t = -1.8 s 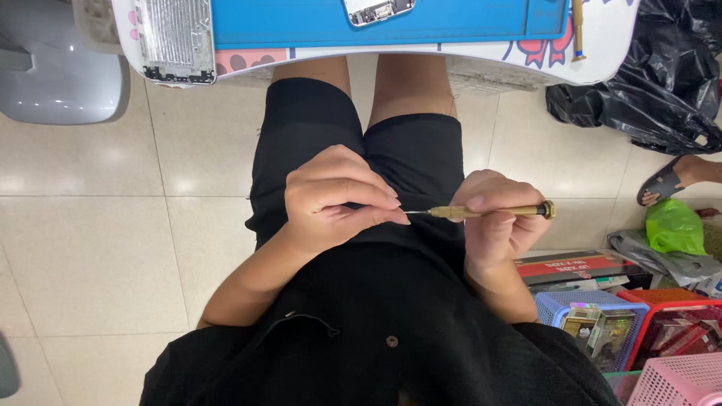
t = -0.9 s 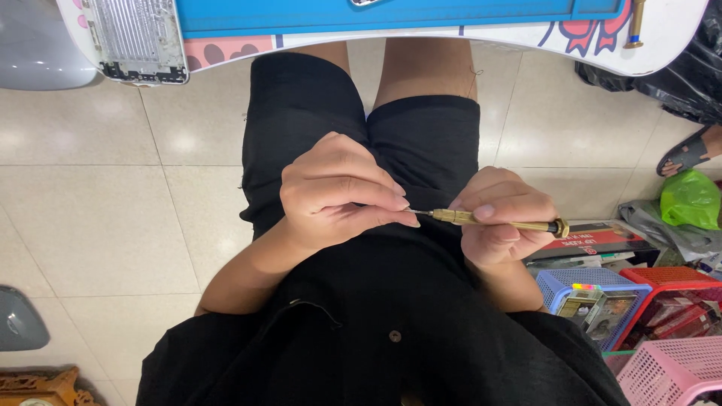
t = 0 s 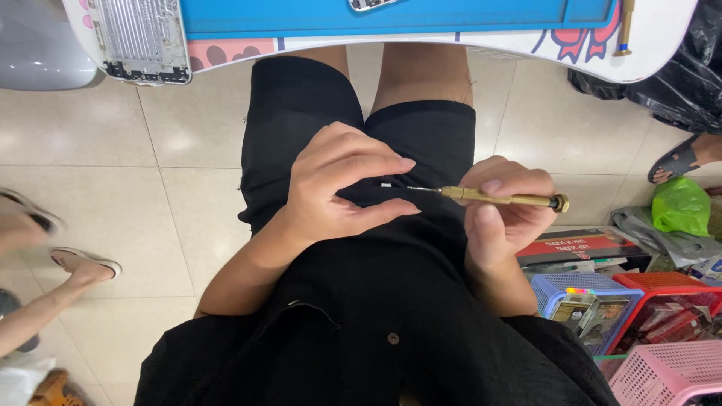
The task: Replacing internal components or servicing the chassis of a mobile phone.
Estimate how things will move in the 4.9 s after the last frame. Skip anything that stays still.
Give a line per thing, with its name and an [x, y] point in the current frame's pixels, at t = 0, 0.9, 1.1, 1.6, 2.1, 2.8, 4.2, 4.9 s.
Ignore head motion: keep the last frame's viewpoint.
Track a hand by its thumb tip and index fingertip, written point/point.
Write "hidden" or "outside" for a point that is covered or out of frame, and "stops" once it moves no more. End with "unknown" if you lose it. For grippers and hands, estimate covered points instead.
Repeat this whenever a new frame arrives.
gold precision screwdriver: [494, 197] outside outside outside outside outside outside outside
smooth silver phone housing with black speaker: [370, 3] outside outside outside outside outside outside outside
tiny screw: [410, 187] outside outside outside hidden hidden hidden hidden
left hand: [416, 209]/[405, 166] [364, 20]/outside [362, 12]/outside outside outside outside [354, 25]/outside [354, 27]/outside
right hand: [485, 201]/[497, 189] outside outside outside outside outside [423, 3]/outside [385, 5]/outside

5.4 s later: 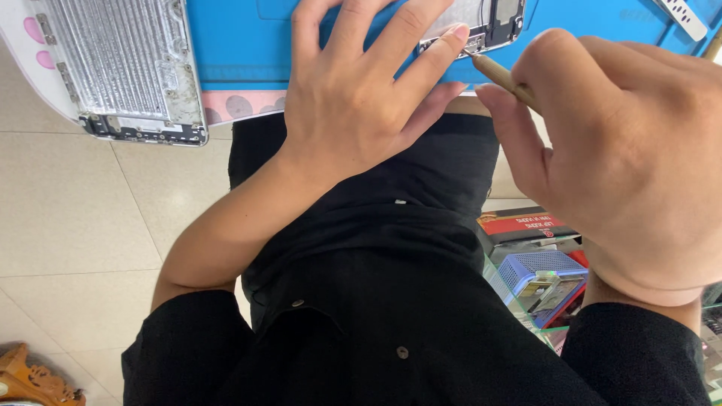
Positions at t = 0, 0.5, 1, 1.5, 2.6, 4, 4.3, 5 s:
gold precision screwdriver: [513, 86] [517, 89] [518, 90] [520, 91] [555, 74] [560, 79] [559, 82] [570, 67]
smooth silver phone housing with black speaker: [472, 14] [471, 17] [470, 17] [471, 18] [472, 3] outside outside outside
left hand: [433, 84]/[444, 34] [434, 87]/[444, 37] [434, 87]/[443, 36] [432, 87]/[441, 37] [423, 89]/[443, 29] [456, 71]/[461, 12] [456, 69]/[460, 10] [454, 79]/[459, 33]
right hand: [505, 94]/[543, 93] [532, 97]/[540, 91] [495, 80]/[530, 73] [500, 83]/[536, 88] [535, 85]/[540, 72] [500, 91]/[515, 47] [491, 75]/[511, 44] [486, 63]/[515, 28]

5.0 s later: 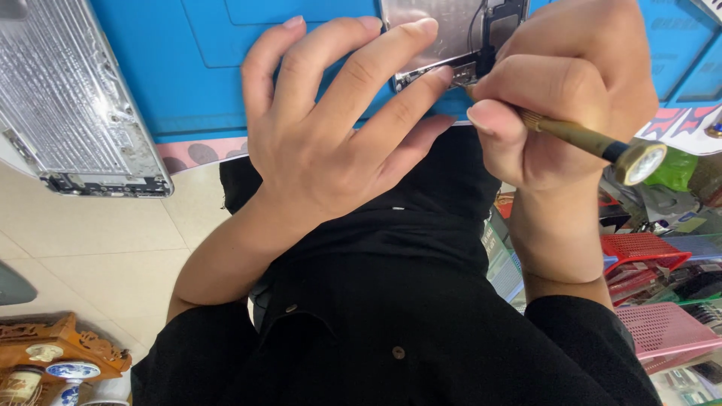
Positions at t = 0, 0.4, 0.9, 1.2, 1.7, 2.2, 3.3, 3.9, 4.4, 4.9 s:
gold precision screwdriver: [547, 125] [539, 115] [476, 124] [524, 144] [583, 113] [573, 102] [554, 121] [483, 115] [502, 117] [469, 133]
smooth silver phone housing with black speaker: [453, 25] [454, 55] [449, 68] [448, 67] [451, 24] [443, 1] [456, 25] [462, 44] [445, 57] [444, 57]
left hand: [428, 122]/[430, 78] [411, 130]/[426, 91] [415, 127]/[427, 91] [416, 127]/[426, 91] [411, 128]/[427, 70] [420, 109]/[425, 59] [413, 126]/[431, 68] [412, 121]/[430, 76] [410, 120]/[416, 82] [408, 122]/[414, 82]
right hand: [455, 117]/[490, 74] [509, 132]/[543, 106] [494, 150]/[514, 149] [509, 141]/[523, 134] [560, 129]/[593, 83] [536, 115]/[577, 74] [499, 126]/[541, 90] [479, 137]/[512, 135] [501, 135]/[543, 136] [478, 155]/[497, 141]

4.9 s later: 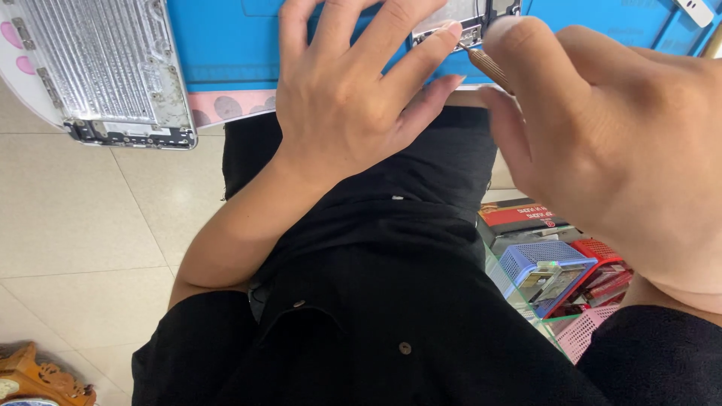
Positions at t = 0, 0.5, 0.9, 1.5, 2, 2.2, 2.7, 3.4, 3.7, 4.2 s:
gold precision screwdriver: [494, 71] [517, 71] [511, 66] [567, 58] [609, 51] [599, 54] [593, 83] [592, 92] [588, 88] [602, 75]
smooth silver phone housing with black speaker: [465, 11] [468, 7] [468, 6] outside outside outside outside outside outside outside
left hand: [429, 78]/[438, 37] [430, 80]/[440, 32] [430, 79]/[440, 33] [427, 79]/[454, 12] [449, 67]/[456, 21] [451, 62]/[460, 24] [453, 48]/[459, 8] [449, 47]/[468, 10] [445, 50]/outside [485, 63]/outside
right hand: [501, 95]/[523, 73] [508, 86]/[543, 74] [504, 89]/[552, 78] unknown

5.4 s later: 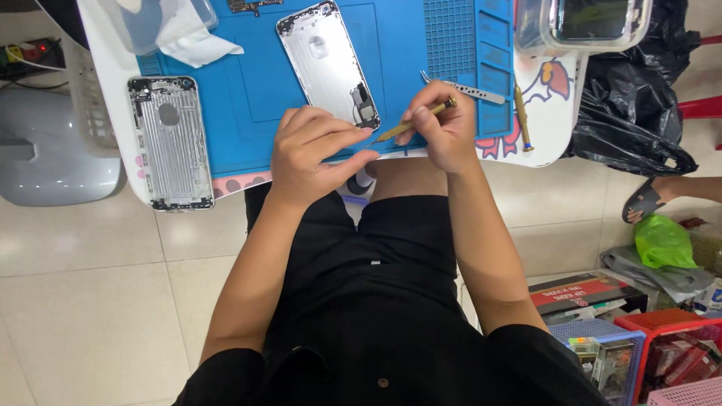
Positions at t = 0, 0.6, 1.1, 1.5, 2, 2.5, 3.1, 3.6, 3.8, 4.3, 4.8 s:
gold precision screwdriver: [412, 123] [417, 128] [420, 127] [434, 118] [420, 130] stops
left hand: [374, 157]/[366, 135] [373, 154]/[366, 141] [372, 151]/[361, 149] [369, 143]/[356, 147] [362, 147]/[354, 141] [355, 150]/[349, 145] [358, 146]/[351, 144] [357, 147]/[351, 144] [355, 149]/[351, 144] stops
right hand: [417, 107]/[415, 115] [424, 116]/[421, 119] [428, 119]/[424, 119] [440, 122]/[431, 116] [439, 136]/[422, 123] [429, 137]/[413, 124] stops

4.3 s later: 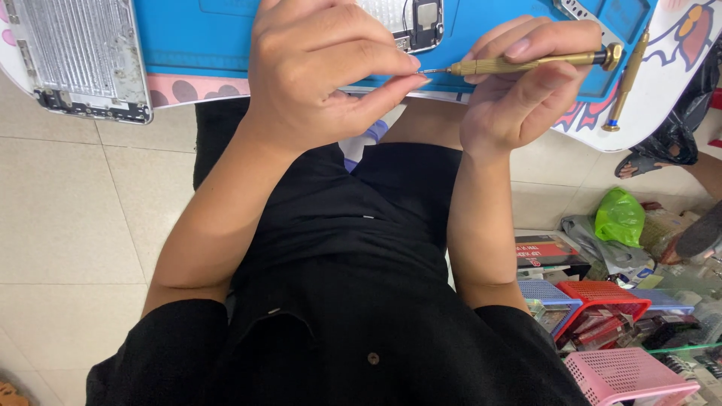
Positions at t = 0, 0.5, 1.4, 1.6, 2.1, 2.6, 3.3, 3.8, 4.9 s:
gold precision screwdriver: [528, 62] [526, 63] [513, 70] [496, 85] [482, 88] [490, 95] [479, 99] [489, 112] [443, 135]
smooth silver phone housing with black speaker: [400, 16] [400, 16] outside outside outside outside outside outside outside
left hand: [403, 74]/[402, 68] [402, 72]/[403, 66] [379, 109]/[398, 20] [392, 90]/[398, 20] [389, 51]/[398, 13] [374, 37]/[400, 8] [377, 36]/[397, 9] [366, 37]/[374, 24] [346, 76]/[358, 45]
right hand: [561, 81]/[525, 49] [558, 81]/[521, 49] [485, 64]/[513, 52] [465, 78]/[501, 66] [445, 91]/[484, 78] [446, 92]/[483, 88] [431, 104]/[473, 90] [491, 117]/[472, 79] [436, 137]/[445, 104]

